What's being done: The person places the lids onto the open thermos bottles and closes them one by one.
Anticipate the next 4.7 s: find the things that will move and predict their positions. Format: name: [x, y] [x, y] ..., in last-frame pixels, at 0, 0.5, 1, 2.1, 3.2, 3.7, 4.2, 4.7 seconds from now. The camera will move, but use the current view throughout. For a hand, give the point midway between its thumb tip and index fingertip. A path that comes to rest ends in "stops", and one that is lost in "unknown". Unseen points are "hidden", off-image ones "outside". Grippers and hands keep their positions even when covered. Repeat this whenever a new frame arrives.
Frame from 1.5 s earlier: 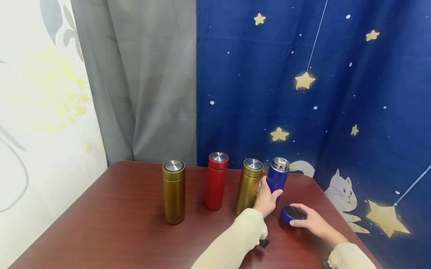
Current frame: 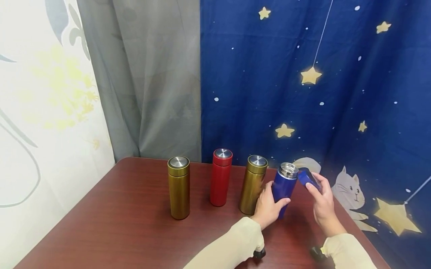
blue thermos lid: [308, 179] [310, 175] [303, 170] [292, 170] stops
right hand: [306, 179] [308, 173] [299, 168] [288, 168] [288, 167] [288, 170] stops

